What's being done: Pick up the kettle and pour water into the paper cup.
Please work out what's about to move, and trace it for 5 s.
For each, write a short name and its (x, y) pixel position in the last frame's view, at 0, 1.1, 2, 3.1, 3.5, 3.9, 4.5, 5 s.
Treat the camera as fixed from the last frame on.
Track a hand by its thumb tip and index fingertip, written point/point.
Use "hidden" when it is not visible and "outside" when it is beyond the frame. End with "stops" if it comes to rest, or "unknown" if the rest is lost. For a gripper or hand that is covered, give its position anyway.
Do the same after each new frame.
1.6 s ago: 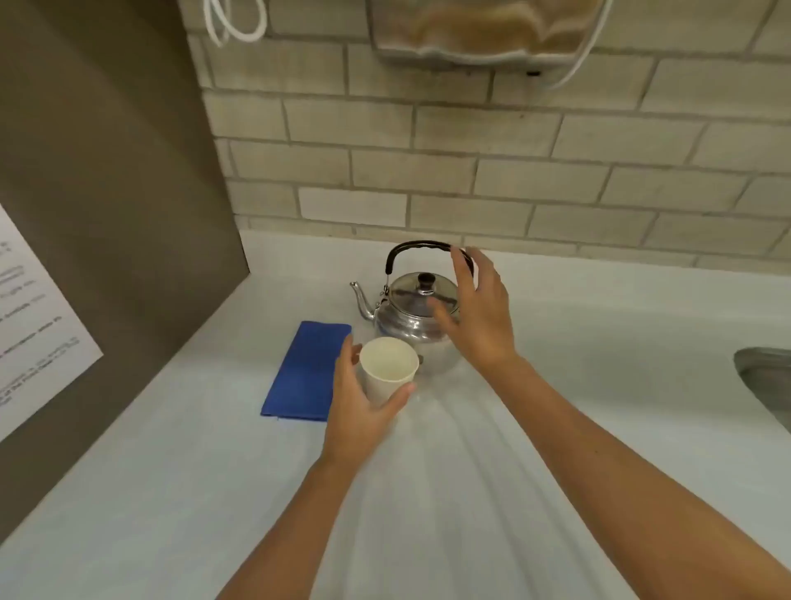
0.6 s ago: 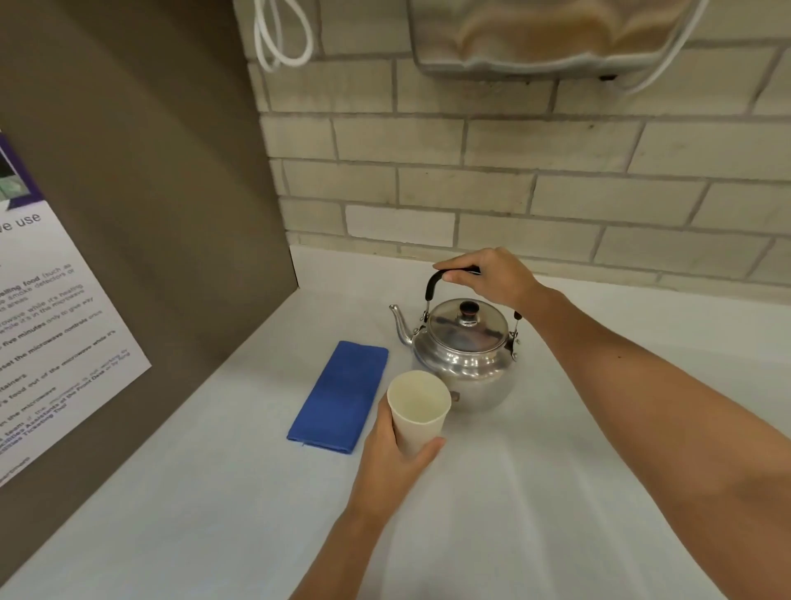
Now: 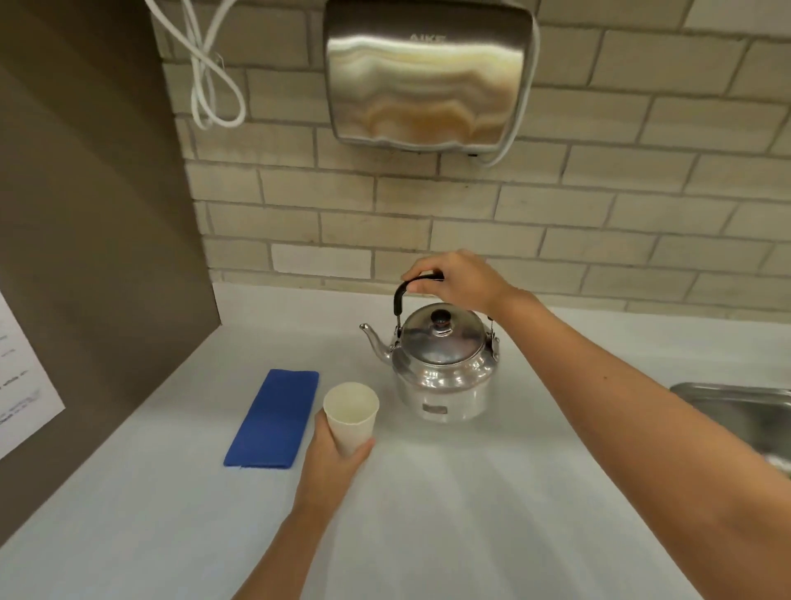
silver kettle with black handle: (442, 361) (473, 387) (475, 376) (480, 367) (479, 366) (476, 370) (471, 376) (429, 360)
right hand: (407, 288)/(401, 282) (376, 336)/(374, 325) (370, 335)/(371, 322) (374, 329)/(374, 320) (371, 331)/(371, 323) (370, 336)/(370, 328) (386, 329)/(382, 318) (403, 289)/(402, 285)

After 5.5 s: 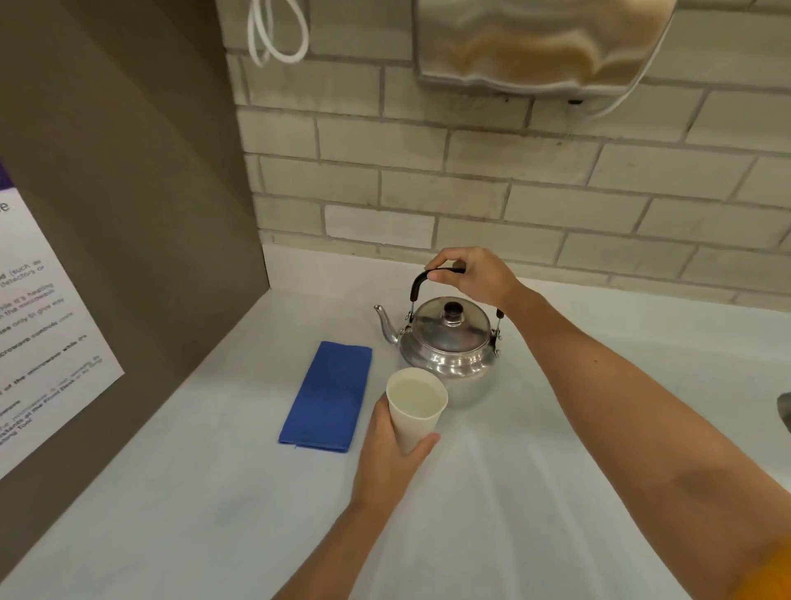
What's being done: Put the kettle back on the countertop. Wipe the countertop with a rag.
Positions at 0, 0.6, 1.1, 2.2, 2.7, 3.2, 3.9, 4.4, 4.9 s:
folded blue rag: (328, 396) (328, 396) (329, 391) (307, 503) (466, 526) (488, 496) (485, 482) (379, 569) (294, 438)
left hand: (442, 436)/(403, 390) (442, 447)/(400, 390) (343, 426)/(349, 371) (323, 499)/(319, 451) (502, 523)/(477, 471) (520, 498)/(500, 451) (521, 478)/(496, 435) (421, 572)/(412, 512) (319, 435)/(316, 400)
right hand: (427, 276)/(428, 273) (449, 273)/(448, 244) (495, 476)/(502, 445) (507, 504)/(511, 465) (552, 496)/(534, 465) (561, 482)/(549, 459) (574, 486)/(563, 464) (505, 501)/(496, 468) (499, 501)/(491, 467)

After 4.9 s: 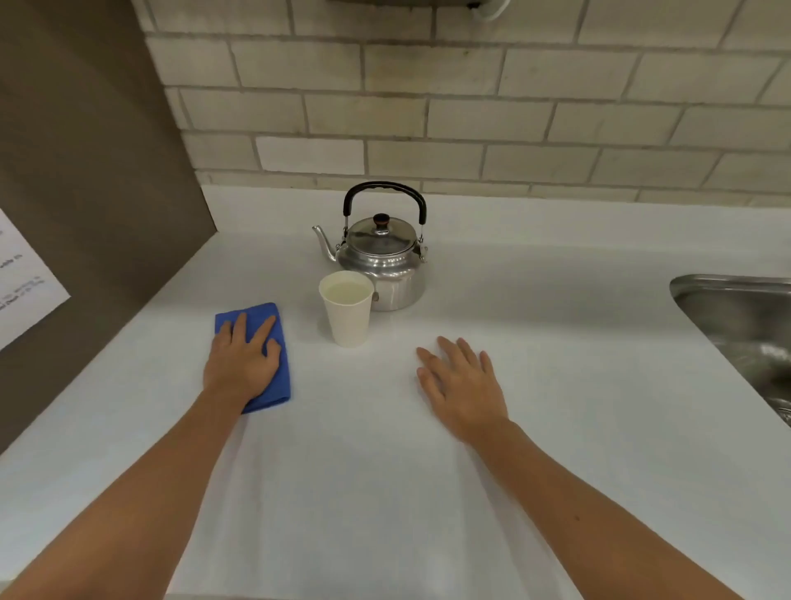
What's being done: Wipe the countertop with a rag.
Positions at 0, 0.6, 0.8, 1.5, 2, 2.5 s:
folded blue rag: (252, 356) (370, 454) (427, 399) (430, 371) (288, 416) (277, 304)
left hand: (268, 342)/(264, 315) (391, 428)/(380, 383) (444, 380)/(432, 345) (450, 353)/(437, 323) (315, 392)/(298, 357) (296, 291)/(291, 271)
right hand: (423, 370)/(420, 349) (448, 349)/(444, 331) (481, 354)/(474, 339) (474, 348)/(471, 345) (426, 355)/(429, 339) (423, 337)/(424, 321)

